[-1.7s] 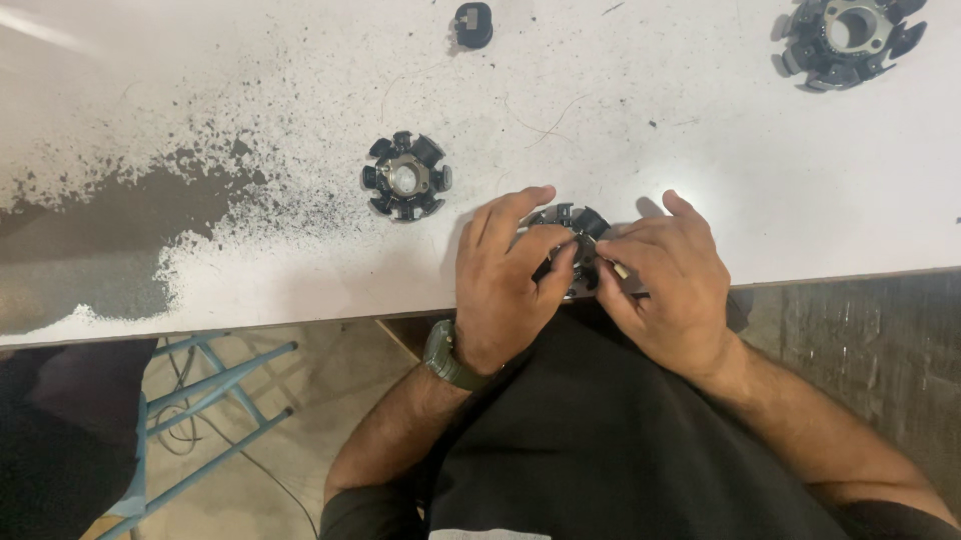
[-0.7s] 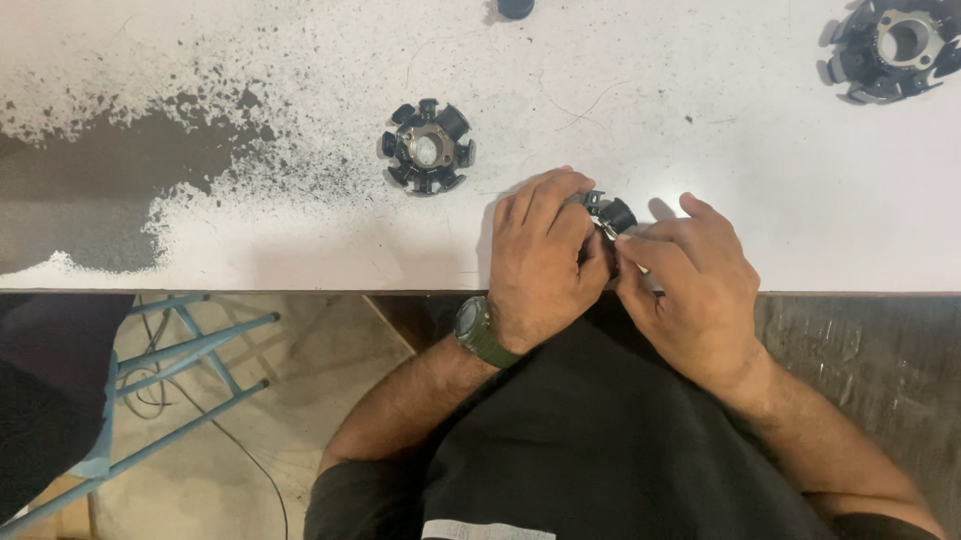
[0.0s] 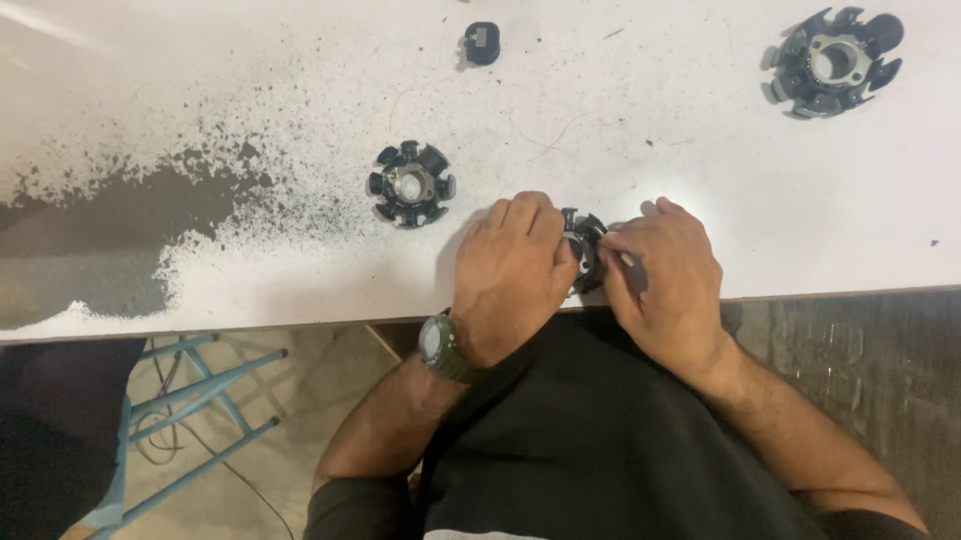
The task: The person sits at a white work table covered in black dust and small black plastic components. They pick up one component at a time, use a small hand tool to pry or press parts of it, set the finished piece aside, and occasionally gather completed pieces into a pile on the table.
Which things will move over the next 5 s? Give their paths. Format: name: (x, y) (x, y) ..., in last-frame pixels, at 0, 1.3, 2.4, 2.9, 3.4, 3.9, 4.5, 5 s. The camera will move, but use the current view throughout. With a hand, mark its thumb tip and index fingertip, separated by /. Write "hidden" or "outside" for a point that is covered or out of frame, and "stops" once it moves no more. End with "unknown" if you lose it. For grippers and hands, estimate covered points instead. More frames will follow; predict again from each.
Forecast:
small blade with taped handle: (622, 255) (619, 247) (596, 249) (787, 150) (631, 261) (601, 264) (599, 263) (593, 263)
black stator ring with metal hub: (571, 251) (571, 256) (578, 258) (748, 150) (767, 148) stops
black stator ring with metal hub: (410, 185) (410, 185) (410, 185) (410, 182) (549, 249) (549, 246) (554, 243) (558, 245)
left hand: (565, 244)/(557, 225) (555, 248)/(563, 238) (559, 272)/(558, 258) (456, 230)/(406, 134) (575, 288)/(566, 210) (553, 253)/(547, 236) (556, 249)/(548, 241) (556, 245)/(548, 234)
right hand: (606, 253)/(612, 239) (602, 253)/(609, 236) (598, 264)/(598, 253) (781, 170)/(794, 166) (630, 268)/(643, 255) (589, 263)/(592, 249) (586, 261)/(588, 245) (587, 260)/(584, 248)

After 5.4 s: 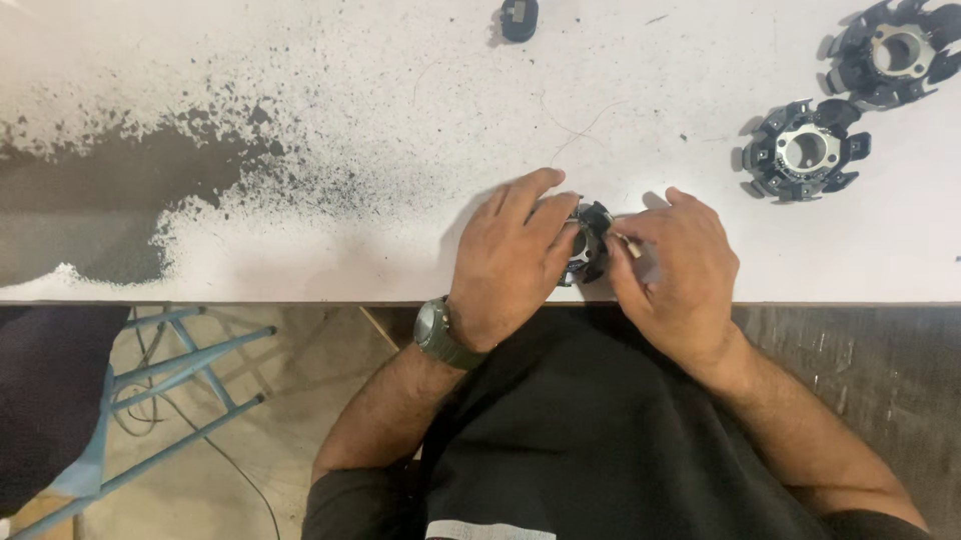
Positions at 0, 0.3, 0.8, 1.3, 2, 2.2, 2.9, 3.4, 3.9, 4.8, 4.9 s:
small blade with taped handle: (629, 245) (627, 240) (612, 260) (613, 261) (859, 214) outside outside hidden hidden (711, 198) (717, 198)
black stator ring with metal hub: (803, 150) (803, 150) (803, 150) (803, 150) (803, 150) (803, 150) (919, 169) hidden hidden hidden hidden
black stator ring with metal hub: (572, 243) (568, 240) (579, 249) (586, 252) (603, 254) (806, 151) (941, 146) hidden hidden hidden hidden
black stator ring with metal hub: (896, 52) (896, 52) (896, 52) (896, 52) (896, 52) (896, 52) (940, 178) hidden hidden hidden hidden
left hand: (569, 232)/(567, 198) (557, 232)/(556, 218) (565, 234)/(561, 216) (560, 251)/(559, 233) (635, 286)/(594, 169) (790, 224)/(802, 65) (917, 228)/outside outside (510, 314)/(497, 236) (604, 17)/outside (602, 121)/(602, 87)
right hand: (615, 240)/(624, 225) (608, 237)/(617, 221) (599, 256)/(608, 245) (600, 256)/(608, 247) (843, 218)/(879, 211) outside outside outside (763, 139)/(781, 117) (721, 205)/(730, 183) (722, 207)/(731, 185)

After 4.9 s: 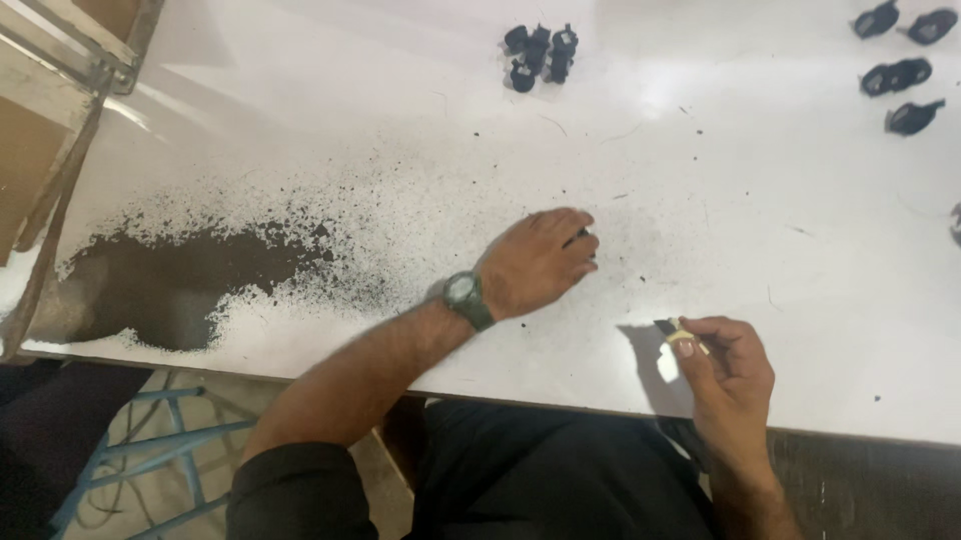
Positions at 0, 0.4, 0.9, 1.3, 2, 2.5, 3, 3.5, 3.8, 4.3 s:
small blade with taped handle: (679, 334) (693, 333) (668, 345) (602, 356) (607, 414) (608, 419) (606, 424) (594, 418) (595, 406) (621, 355)
small black plastic bobbin: (519, 190) (519, 190) (531, 325) (584, 379) (593, 379) stops
left hand: (587, 265)/(587, 240) (520, 320)/(506, 237) (535, 345)/(531, 313) (564, 396)/(580, 362) (573, 403)/(572, 392) (570, 404)/(573, 399) (577, 403)/(576, 400) (573, 393)/(569, 400) (573, 400)/(570, 401) (564, 388)/(565, 355)
right hand: (683, 342)/(690, 325) (699, 340)/(710, 326) (666, 365)/(658, 354) (589, 401)/(595, 366) (603, 417)/(612, 407) (600, 415)/(606, 410) (595, 417)/(602, 412) (597, 423)/(601, 424) (600, 414)/(602, 417) (597, 407)/(613, 369)

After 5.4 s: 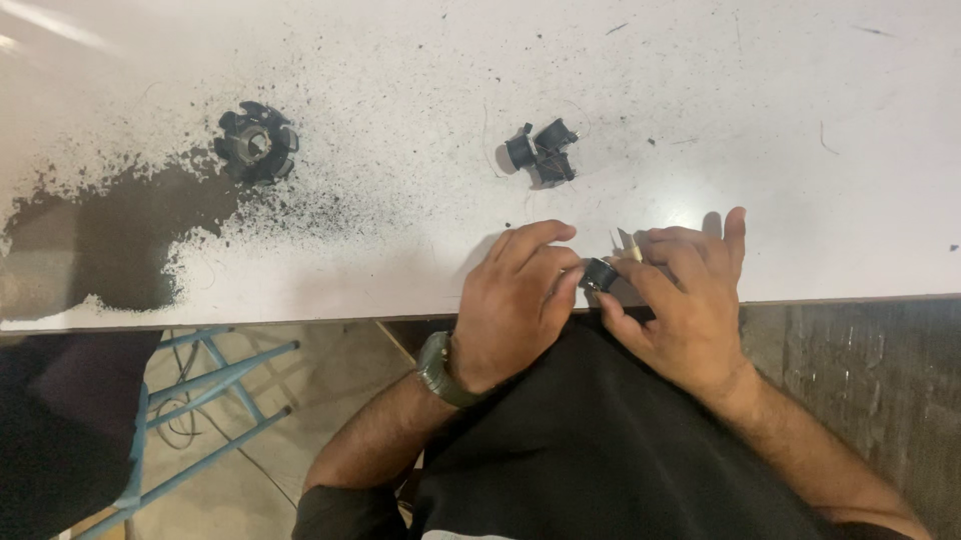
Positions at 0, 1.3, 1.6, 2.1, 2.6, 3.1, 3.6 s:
small blade with taped handle: (631, 249) (758, 215) (654, 208) (607, 237) (612, 302) (614, 305) (601, 302)
small black plastic bobbin: (598, 274) (863, 14) (863, 14) (863, 14) hidden hidden hidden
small black plastic bobbin: (554, 168) (554, 168) (560, 189) (587, 278) (585, 263) stops
left hand: (575, 278)/(570, 266) (572, 234)/(549, 183) (568, 212)/(569, 168) (577, 282)/(575, 258) (565, 290)/(560, 284) (582, 286)/(578, 288) (575, 283)/(571, 279)
right hand: (606, 299)/(616, 266) (728, 221)/(746, 209) (642, 255)/(638, 227) (586, 287)/(595, 251) (611, 304)/(621, 294) (604, 300)/(608, 294) (607, 303)/(607, 305)

